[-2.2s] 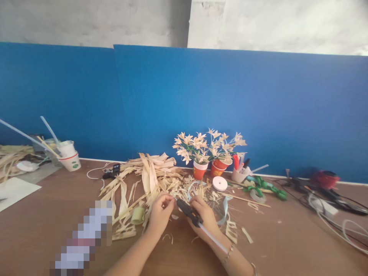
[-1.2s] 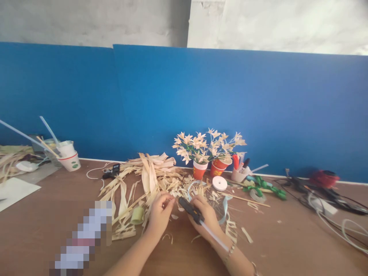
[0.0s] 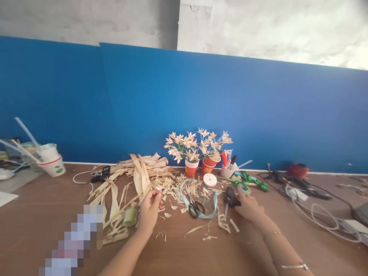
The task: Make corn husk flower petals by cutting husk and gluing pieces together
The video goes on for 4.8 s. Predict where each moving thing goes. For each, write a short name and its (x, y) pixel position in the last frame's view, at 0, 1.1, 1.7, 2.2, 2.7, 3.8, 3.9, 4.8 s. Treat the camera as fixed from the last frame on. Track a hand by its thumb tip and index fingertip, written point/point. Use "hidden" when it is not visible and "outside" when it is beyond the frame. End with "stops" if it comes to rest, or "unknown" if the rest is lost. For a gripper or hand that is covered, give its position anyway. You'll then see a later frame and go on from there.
black-handled scissors: (194, 205) hidden hidden (190, 201) hidden (195, 216) stops
small corn husk flower piece: (158, 192) (164, 195) (166, 198) (163, 194) (160, 193) (161, 200) stops
left hand: (161, 193)/(160, 195) (163, 194)/(163, 197) (165, 194)/(162, 197) (164, 194)/(161, 196) (165, 194)/(163, 197) (167, 204)/(166, 207) stops

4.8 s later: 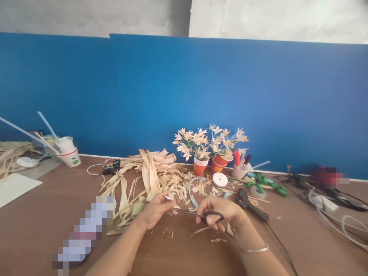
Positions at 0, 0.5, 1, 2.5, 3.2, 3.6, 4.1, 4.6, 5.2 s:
black-handled scissors: (204, 215) (204, 216) (204, 216) (204, 215) (204, 215) (204, 215) (204, 214) (204, 214) (202, 198)
left hand: (177, 203)/(175, 203) (177, 202)/(175, 204) (177, 202)/(175, 202) (177, 204)/(175, 204) (177, 204)/(175, 204) (178, 204)/(175, 204) (178, 203)/(175, 203) (178, 203)/(175, 202) (175, 197)/(171, 196)
right hand: (207, 222)/(197, 223) (207, 222)/(197, 223) (207, 222)/(197, 223) (208, 220)/(198, 222) (208, 220)/(199, 222) (209, 220)/(199, 223) (208, 219)/(199, 222) (206, 219)/(199, 222) (202, 199)/(203, 198)

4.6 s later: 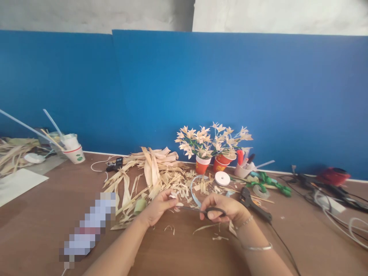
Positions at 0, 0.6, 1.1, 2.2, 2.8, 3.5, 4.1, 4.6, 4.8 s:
black-handled scissors: (206, 212) (204, 196) (198, 203) hidden hidden hidden hidden hidden hidden
right hand: (208, 217)/(201, 220) (204, 197)/(205, 196) (202, 203)/(200, 199) (185, 197)/(185, 200) (186, 198)/(185, 200) (187, 196)/(183, 198) (185, 197)/(183, 201) stops

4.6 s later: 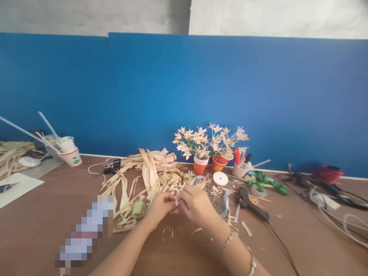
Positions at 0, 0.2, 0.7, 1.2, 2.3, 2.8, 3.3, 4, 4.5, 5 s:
left hand: (181, 203)/(177, 204) (179, 202)/(177, 204) (173, 197)/(173, 199) (174, 201)/(178, 202) (172, 196)/(173, 199) (174, 199)/(175, 201) (177, 202)/(176, 205) (180, 201)/(177, 198) (177, 194)/(175, 197) (176, 194)/(176, 196)
right hand: (182, 200)/(181, 203) (182, 199)/(180, 203) (184, 198)/(181, 196) (180, 199)/(179, 203) (175, 196)/(180, 203) (180, 194)/(183, 200) (179, 197)/(181, 199) (181, 194)/(183, 195) (197, 186)/(196, 184) (258, 211)/(254, 202)

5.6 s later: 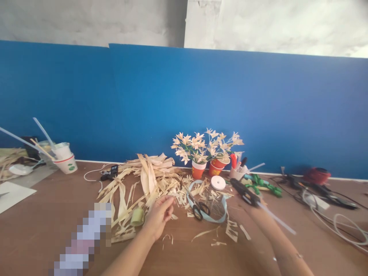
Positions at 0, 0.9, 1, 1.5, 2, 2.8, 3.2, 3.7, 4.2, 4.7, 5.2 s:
black hot glue gun: (244, 192) (188, 216) (189, 214) (191, 215) (197, 204) (194, 204) (193, 205) (194, 204) (195, 202) (194, 205) (187, 209)
small corn husk flower piece: (174, 199) (173, 197) (172, 194) (173, 195) (180, 204) (182, 207) (180, 207) (180, 206) (180, 205) (176, 198) (172, 197)
left hand: (174, 198)/(174, 201) (172, 198)/(172, 201) (172, 197)/(172, 202) (172, 198)/(172, 202) (182, 205)/(179, 212) (182, 208)/(180, 216) (182, 209)/(181, 212) (182, 207)/(180, 214) (182, 206)/(179, 209) (175, 198)/(174, 202) (174, 198)/(173, 203)
right hand: (237, 196)/(236, 191) (185, 216)/(183, 214) (186, 216)/(184, 215) (186, 215)/(185, 215) (186, 205)/(186, 207) (185, 206)/(185, 211) (185, 208)/(185, 213) (185, 206)/(184, 210) (185, 204)/(186, 209) (186, 206)/(187, 211) (187, 213)/(188, 217)

